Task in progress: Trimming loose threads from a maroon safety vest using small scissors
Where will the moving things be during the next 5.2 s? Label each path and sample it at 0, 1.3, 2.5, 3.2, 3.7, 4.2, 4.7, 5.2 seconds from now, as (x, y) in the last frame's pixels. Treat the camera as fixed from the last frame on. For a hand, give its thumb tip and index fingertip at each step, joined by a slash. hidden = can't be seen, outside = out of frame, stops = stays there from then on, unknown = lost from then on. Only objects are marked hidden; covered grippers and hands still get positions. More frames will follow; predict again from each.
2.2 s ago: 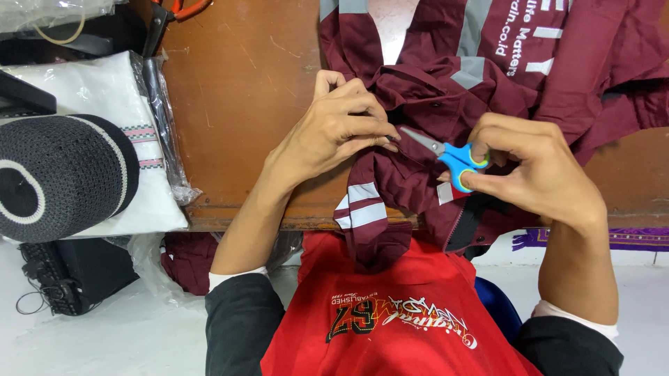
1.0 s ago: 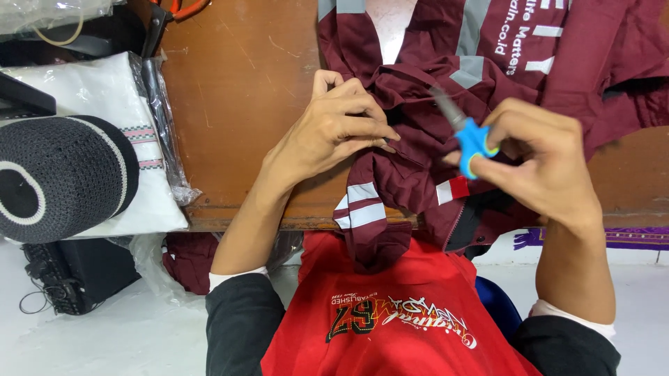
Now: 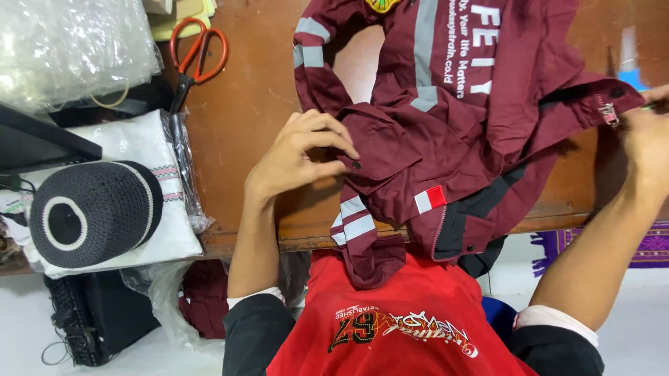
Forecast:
left hand: (350, 168)/(356, 158) (347, 98)/(322, 84) (345, 93)/(333, 52) (335, 88)/(333, 75) (335, 85)/(324, 75) (331, 80)/(316, 61) (337, 76)/(324, 60) (331, 75)/(326, 65)
right hand: (642, 100)/(653, 100) (332, 103)/(352, 102) (354, 80)/(348, 69) (352, 91)/(342, 77) (337, 114)/(330, 84) (347, 109)/(327, 79) (356, 96)/(329, 77) (361, 93)/(353, 80)

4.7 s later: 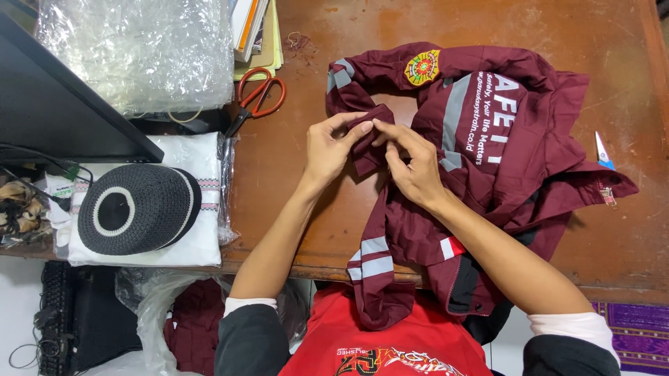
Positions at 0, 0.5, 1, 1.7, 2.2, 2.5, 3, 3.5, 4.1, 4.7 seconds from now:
maroon safety jacket: (470, 174) (472, 172) (473, 177) (481, 203) (479, 200) (473, 201) (466, 188) stops
left hand: (378, 124)/(369, 110) (373, 123)/(371, 114) (333, 110)/(308, 133) (336, 183)/(342, 194) (369, 136)/(372, 121) (375, 143)/(372, 119) (368, 140)/(362, 115) (355, 123)/(356, 125) (389, 137)/(401, 116) (319, 64)/(326, 59)
right hand: (391, 142)/(373, 123) (395, 141)/(391, 129) (516, 105)/(614, 67) (584, 103)/(591, 90) (586, 112)/(607, 62) (388, 157)/(393, 107) (414, 135)/(419, 137) (413, 136)/(422, 137) (407, 139)/(421, 137) (412, 136)/(423, 138)

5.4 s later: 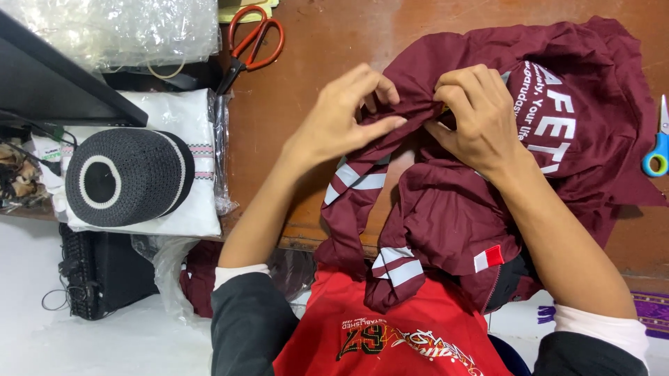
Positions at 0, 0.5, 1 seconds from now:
left hand: (401, 121)/(395, 104) (401, 103)/(401, 97) (409, 109)/(407, 102)
right hand: (427, 108)/(442, 97) (443, 95)/(430, 109) (445, 106)/(436, 111)

